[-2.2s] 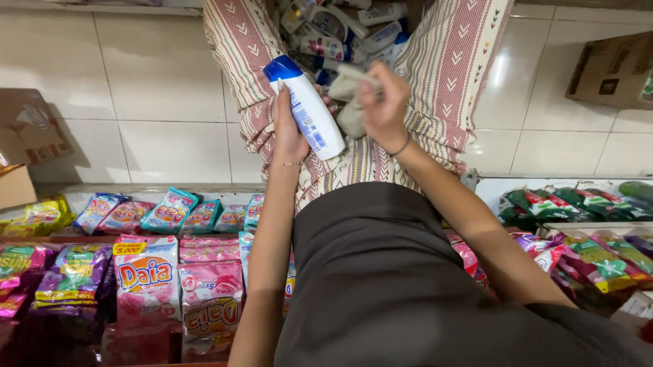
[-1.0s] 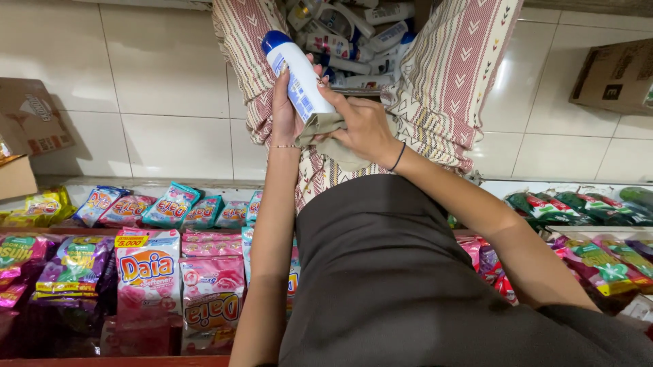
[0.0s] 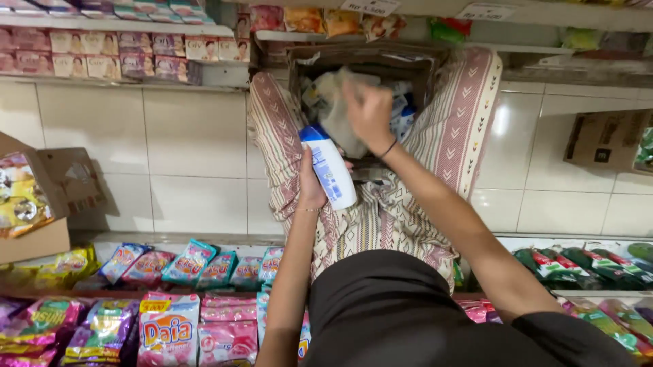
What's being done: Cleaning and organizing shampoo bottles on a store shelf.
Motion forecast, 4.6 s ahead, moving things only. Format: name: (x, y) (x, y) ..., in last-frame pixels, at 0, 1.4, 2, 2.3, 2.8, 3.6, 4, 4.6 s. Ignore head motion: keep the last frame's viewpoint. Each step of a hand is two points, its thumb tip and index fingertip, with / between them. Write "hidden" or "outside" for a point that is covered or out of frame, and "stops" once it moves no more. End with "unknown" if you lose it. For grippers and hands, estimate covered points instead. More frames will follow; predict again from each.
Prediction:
white shampoo bottle with blue cap: (329, 168) (339, 157) (322, 161) (321, 178) (365, 198) (508, 203) (559, 208) (568, 221)
beige cloth: (341, 108) outside stops
red checked cloth: hidden hidden (324, 164) (318, 169) (379, 167) (602, 205) (650, 244) outside
left hand: (308, 148)/(339, 150) (314, 139)/(339, 129) (307, 156)/(327, 145) (308, 170)/(323, 156) (348, 179)/(375, 167) (509, 184)/(530, 182) (561, 187)/(592, 189) (569, 225)/(586, 211)

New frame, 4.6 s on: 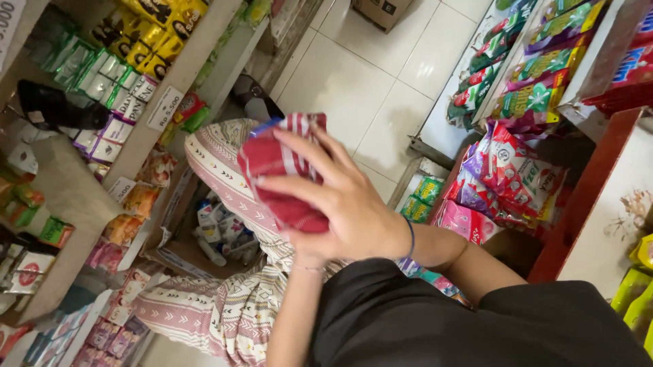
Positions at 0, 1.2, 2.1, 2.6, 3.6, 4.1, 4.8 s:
white shampoo bottle with blue cap: (294, 183) (241, 207) (308, 222) (261, 247) (280, 293) (274, 287) (266, 280)
red checked cloth: (286, 175) (268, 226) (290, 179) (280, 265) (221, 306) (260, 318) (216, 293)
left hand: (285, 194)/(304, 155) (268, 229)/(290, 193) (303, 235)/(314, 200) (296, 257)/(302, 203) (259, 303)/(259, 276) (256, 295)/(256, 278) (246, 284)/(250, 267)
right hand: (290, 238)/(266, 183) (285, 282)/(254, 235) (305, 244)/(278, 188) (292, 327)/(265, 281) (249, 347)/(209, 322) (295, 347)/(243, 326) (249, 316)/(200, 293)

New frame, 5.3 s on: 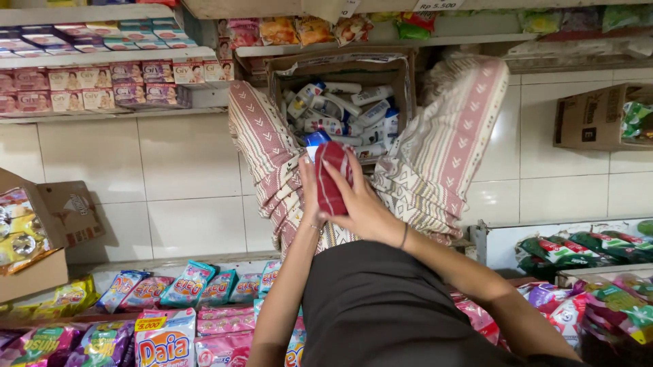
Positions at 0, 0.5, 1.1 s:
red checked cloth: (334, 178) (326, 130) (332, 170)
left hand: (308, 162)/(309, 152) (316, 161)/(328, 149) (313, 153)/(338, 147)
right hand: (322, 220)/(326, 162) (316, 169)/(325, 121) (322, 212)/(327, 153)

